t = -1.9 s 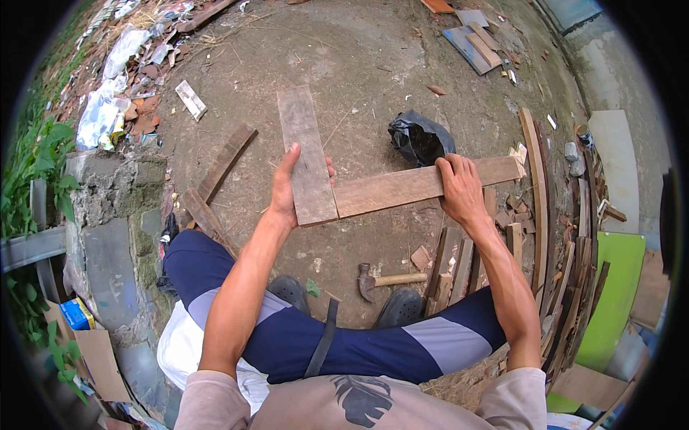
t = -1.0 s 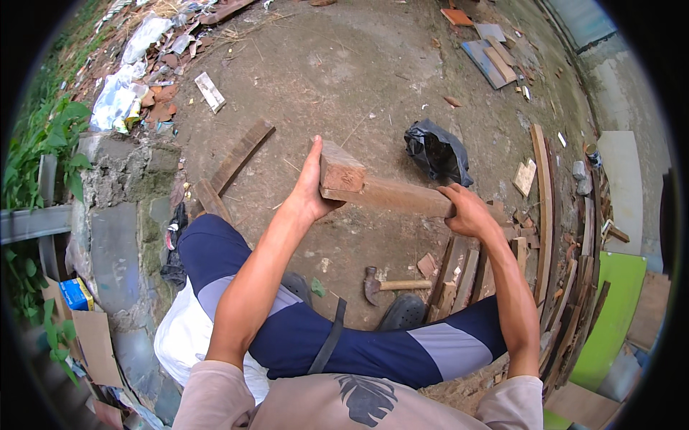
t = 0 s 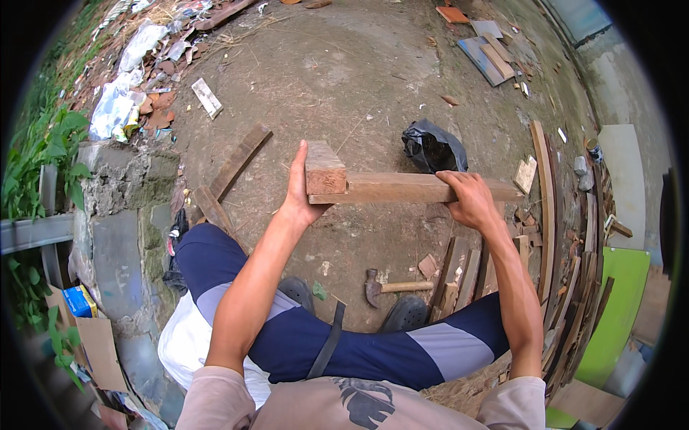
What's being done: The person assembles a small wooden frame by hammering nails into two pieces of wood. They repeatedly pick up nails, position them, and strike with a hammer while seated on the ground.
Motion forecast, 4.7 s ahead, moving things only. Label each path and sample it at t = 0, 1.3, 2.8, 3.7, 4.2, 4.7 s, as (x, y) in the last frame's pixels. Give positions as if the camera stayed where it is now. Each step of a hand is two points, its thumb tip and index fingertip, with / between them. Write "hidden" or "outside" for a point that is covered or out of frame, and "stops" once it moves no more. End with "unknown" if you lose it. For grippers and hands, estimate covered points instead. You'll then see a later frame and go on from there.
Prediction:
L-shaped wooden frame with white stripe: (398, 187) (401, 163) (298, 183) (311, 179) (312, 173) (310, 172)
short wooden block: (217, 215) (214, 201) (314, 200) (406, 243) (419, 253) (398, 229)
left hand: (302, 139)/(335, 155) (230, 206)/(218, 216) (300, 192)/(313, 195) (354, 195)/(350, 167) (355, 188)/(353, 158) (354, 185)/(352, 149)
right hand: (456, 202)/(440, 173) (428, 180)/(433, 150) (385, 196)/(359, 199) (427, 218)/(411, 211) (443, 221)/(417, 213) (423, 189)/(397, 186)

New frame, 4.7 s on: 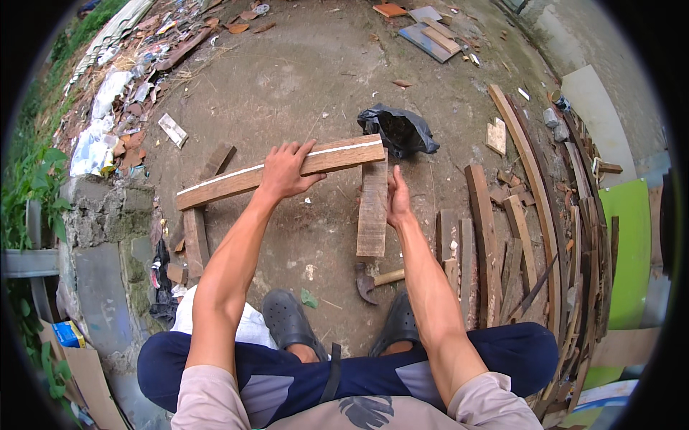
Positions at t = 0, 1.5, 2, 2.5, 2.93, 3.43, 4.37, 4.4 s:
L-shaped wooden frame with white stripe: (274, 172) (281, 188) (286, 197) (296, 201) (291, 198) (291, 200) (300, 201) (302, 202)
short wooden block: (372, 204) (378, 217) (386, 220) (389, 229) (385, 226) (378, 226) (372, 232) (372, 233)
left hand: (322, 176)/(312, 141) (329, 198)/(325, 163) (343, 206)/(340, 171) (342, 209)/(341, 177) (364, 209)/(354, 176) (363, 208)/(361, 181) (372, 208)/(363, 182) (372, 209)/(363, 182)
right hand: (394, 167)/(368, 172) (367, 239)/(392, 226) (373, 240)/(398, 227) (380, 247)/(404, 231) (373, 245)/(399, 226) (367, 234)/(392, 211) (362, 240)/(388, 215) (361, 242)/(387, 216)

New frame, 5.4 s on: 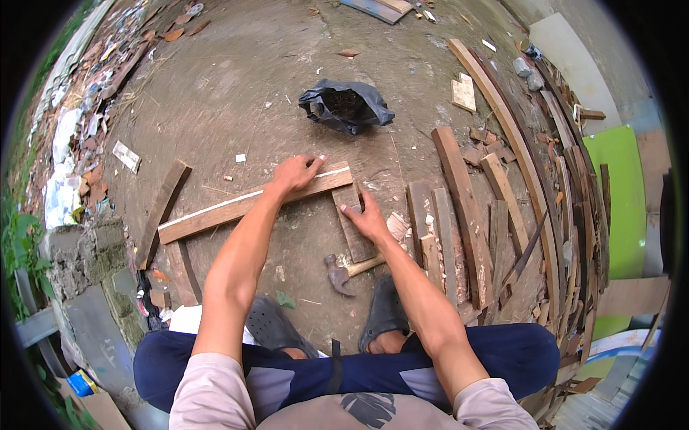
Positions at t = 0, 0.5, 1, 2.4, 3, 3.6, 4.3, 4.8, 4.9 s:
left hand: (325, 160)/(314, 165) (335, 171)/(316, 172) (334, 170)/(322, 169) (354, 188)/(333, 165) (319, 168)/(304, 172) (330, 186)/(311, 183) (319, 182)/(302, 187) stops
right hand: (338, 211)/(358, 185) (336, 223)/(357, 185) (333, 223)/(355, 187) (332, 225)/(356, 188) (340, 179)/(349, 180) (341, 187)/(350, 187) (333, 190)/(342, 191) (338, 191)/(344, 189) (338, 196)/(344, 191)

